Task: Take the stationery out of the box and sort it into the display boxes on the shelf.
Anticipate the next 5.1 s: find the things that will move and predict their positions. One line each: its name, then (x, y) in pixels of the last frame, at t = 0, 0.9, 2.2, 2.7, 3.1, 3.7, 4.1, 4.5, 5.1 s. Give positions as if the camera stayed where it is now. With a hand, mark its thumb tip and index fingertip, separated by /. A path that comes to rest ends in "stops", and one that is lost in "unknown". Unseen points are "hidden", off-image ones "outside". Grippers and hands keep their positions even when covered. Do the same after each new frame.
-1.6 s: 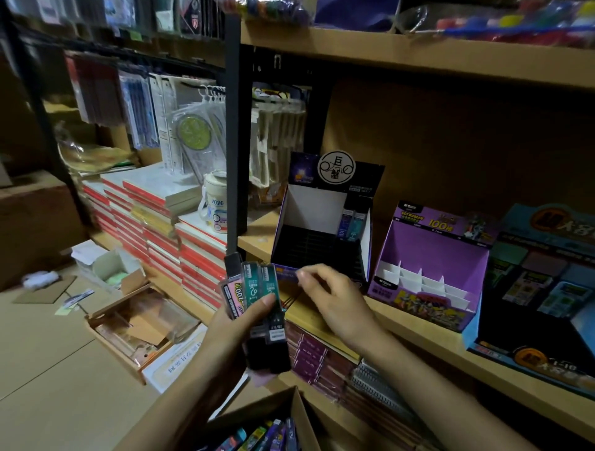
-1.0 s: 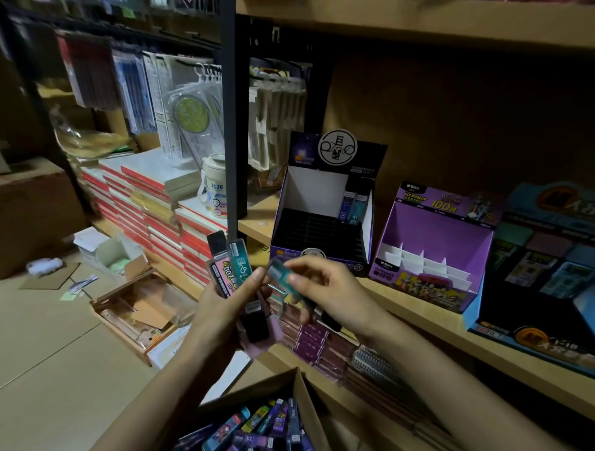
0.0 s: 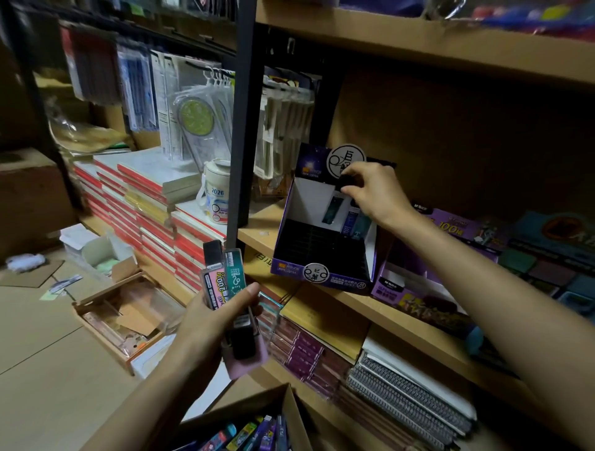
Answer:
teal lead refill case with black cap: (337, 200) (340, 209) stops
teal lead refill case with black cap: (239, 299) (238, 301) (230, 283) (334, 201) (327, 210) stops
wide pink lead refill case: (226, 316) (226, 317) (236, 324) (225, 315) (224, 315) (232, 317) (240, 321) (244, 314) (550, 315)
purple lead refill case with black cap: hidden hidden hidden hidden hidden hidden hidden (228, 317) (374, 320)
left hand: (257, 293)/(251, 285) (256, 295)/(248, 285) (243, 277)/(250, 280) (228, 272)/(235, 278) (229, 271)/(237, 276) (235, 276)/(245, 280) (247, 280)/(257, 287) (248, 275)/(259, 292) (384, 309)/(395, 328)
right hand: (341, 186)/(340, 172) (344, 197)/(343, 185) (267, 299)/(268, 295) (347, 185)/(354, 174) (328, 194)/(327, 184) (326, 193)/(328, 181) (278, 263)/(277, 268) (253, 344)/(250, 335) (564, 305)/(574, 292)

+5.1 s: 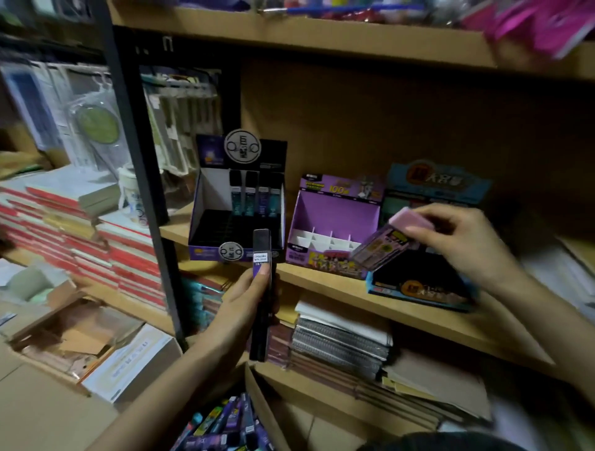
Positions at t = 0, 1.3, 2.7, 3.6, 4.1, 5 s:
wide pink lead refill case: (390, 240) (421, 229) (423, 243) stops
purple lead refill case with black cap: (261, 274) (291, 283) (238, 205) (221, 189) stops
dark purple lead refill case with black cap: (259, 321) (291, 332) (170, 310) (159, 318) (160, 294) (211, 187)
left hand: (268, 263)/(282, 278) (304, 276)/(317, 286) (173, 275)/(188, 282) (156, 282)/(175, 288) (149, 262)/(170, 261) (211, 173)/(215, 162)
right hand: (402, 231)/(400, 218) (427, 223)/(440, 205) (244, 184)/(251, 181) (219, 185)/(221, 165) (230, 193)/(229, 171) (244, 242)/(252, 244)

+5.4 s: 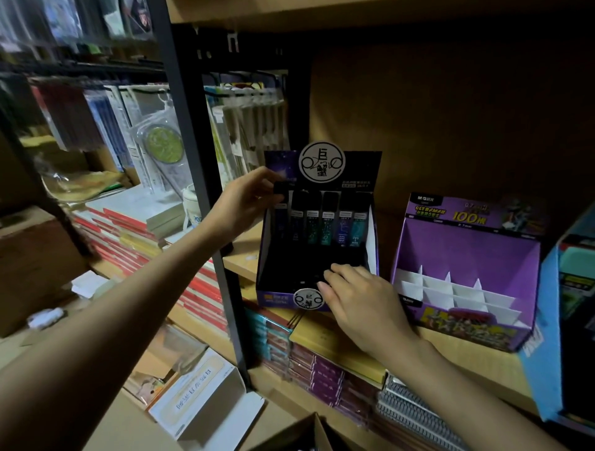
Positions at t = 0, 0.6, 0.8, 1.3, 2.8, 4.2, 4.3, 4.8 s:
wide light blue lead refill case: hidden hidden hidden hidden outside outside outside (370, 441)
dark red lead refill case with black cap: hidden hidden hidden hidden outside outside outside (312, 414)
left hand: (279, 199)/(285, 183) (277, 212)/(276, 185) (279, 218)/(272, 176) (248, 436)/(251, 415) outside outside outside (318, 427)/(320, 414)
right hand: (325, 288)/(331, 283) (325, 290)/(330, 283) (321, 282)/(322, 269) (305, 423)/(301, 411) outside outside outside (387, 383)/(388, 375)

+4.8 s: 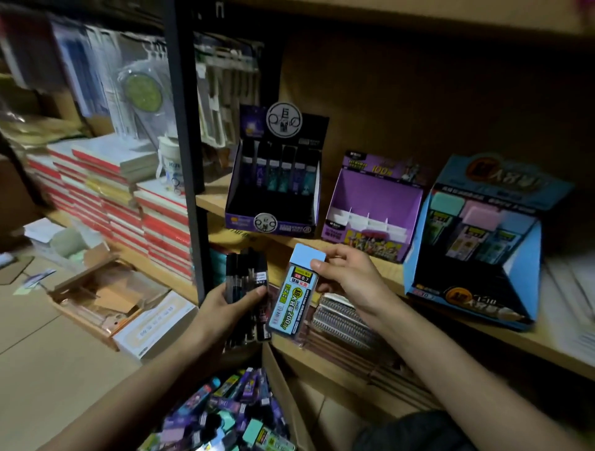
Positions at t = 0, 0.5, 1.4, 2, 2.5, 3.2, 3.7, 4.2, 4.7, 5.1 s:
wide light blue lead refill case: (297, 290) (468, 225) (507, 241) (516, 241) (516, 241) hidden hidden hidden hidden hidden
dark red lead refill case with black cap: (261, 296) (299, 266) (332, 275) (350, 283) (352, 246) (255, 162) (249, 162) (249, 163) (243, 167) (243, 167)
violet lead refill case with black cap: (251, 294) (288, 266) (326, 273) (342, 282) (298, 263) (185, 243) (180, 240) (172, 239) (188, 239) (257, 160)
turquoise lead refill case with black cap: (241, 296) (278, 268) (315, 276) (331, 284) (289, 266) (177, 253) (170, 250) (164, 247) (177, 252) (168, 253)
indigo lead refill case with black cap: (231, 296) (269, 269) (305, 277) (320, 283) (281, 266) (165, 255) (157, 253) (150, 250) (165, 254) (153, 255)
left hand: (265, 290)/(267, 289) (302, 260)/(304, 257) (340, 271)/(340, 271) (357, 279)/(356, 276) (314, 254)/(314, 252) (188, 232)/(199, 239) (177, 225)/(188, 236) (174, 223)/(185, 232) (194, 234)/(204, 236) (182, 229)/(191, 241)
right hand: (312, 263)/(313, 258) (492, 205)/(501, 192) (523, 228)/(529, 215) (404, 247)/(401, 246) (353, 232)/(357, 224) (248, 151)/(249, 147) (243, 158)/(247, 153) (242, 159)/(249, 142) (185, 215)/(183, 215) (267, 137)/(267, 133)

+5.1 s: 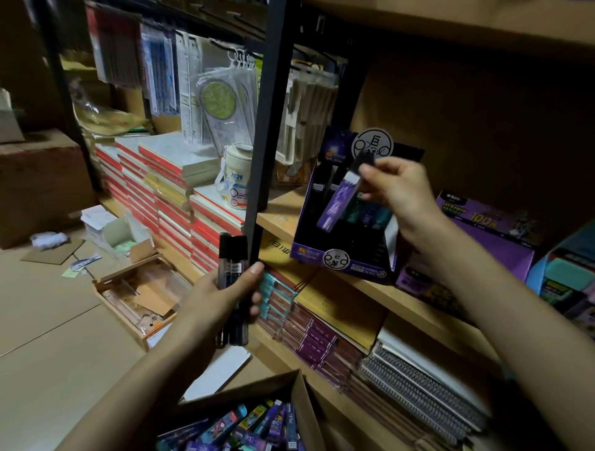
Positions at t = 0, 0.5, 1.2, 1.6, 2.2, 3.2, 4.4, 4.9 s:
violet lead refill case with black cap: (345, 192) (355, 189) (335, 190) (331, 196) stops
turquoise lead refill case with black cap: (239, 289) (241, 288) (249, 285) (256, 286) (319, 248) (344, 200) stops
indigo lead refill case with black cap: (223, 289) (224, 287) (227, 286) (234, 288) (257, 281) (269, 276) (374, 189) (364, 199)
left hand: (259, 265)/(262, 276) (247, 258)/(257, 265) (255, 262)/(263, 263) (262, 262)/(271, 262) (284, 275)/(280, 277) (275, 264)/(279, 263) (324, 250)/(305, 210) (322, 250)/(306, 211)
right hand: (361, 168)/(362, 165) (353, 177)/(356, 168) (337, 180)/(341, 172) (337, 189)/(344, 196) (342, 213)/(342, 204) (348, 183)/(354, 178) (384, 176)/(383, 165) (369, 187)/(370, 176)

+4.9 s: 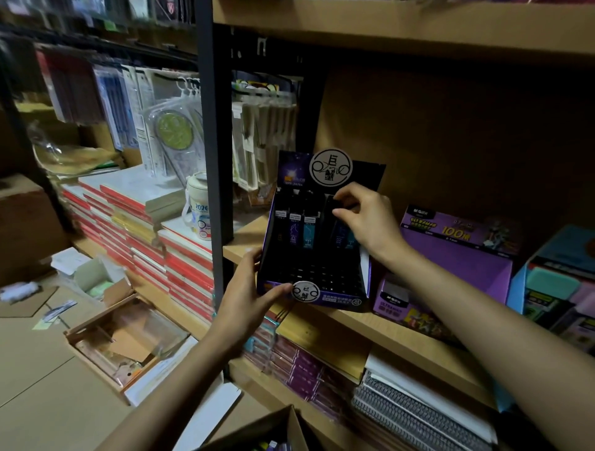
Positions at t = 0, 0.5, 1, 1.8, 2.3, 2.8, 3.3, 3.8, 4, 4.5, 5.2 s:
indigo lead refill case with black cap: (329, 221) (333, 222) (334, 230) (328, 243) (345, 218) (331, 227) (327, 227) (327, 226) (327, 226) hidden hidden
left hand: (289, 283)/(268, 242) (282, 284)/(261, 248) (328, 274)/(313, 252) (324, 257)/(320, 248) (322, 297)/(315, 256) (300, 293)/(275, 240) (273, 288)/(254, 251) outside outside outside outside
right hand: (334, 209)/(333, 196) (332, 206)/(335, 199) (326, 228)/(330, 220) (334, 226)/(341, 228) (348, 201)/(352, 203) (332, 220)/(335, 220) (329, 223)/(337, 230) outside outside outside outside

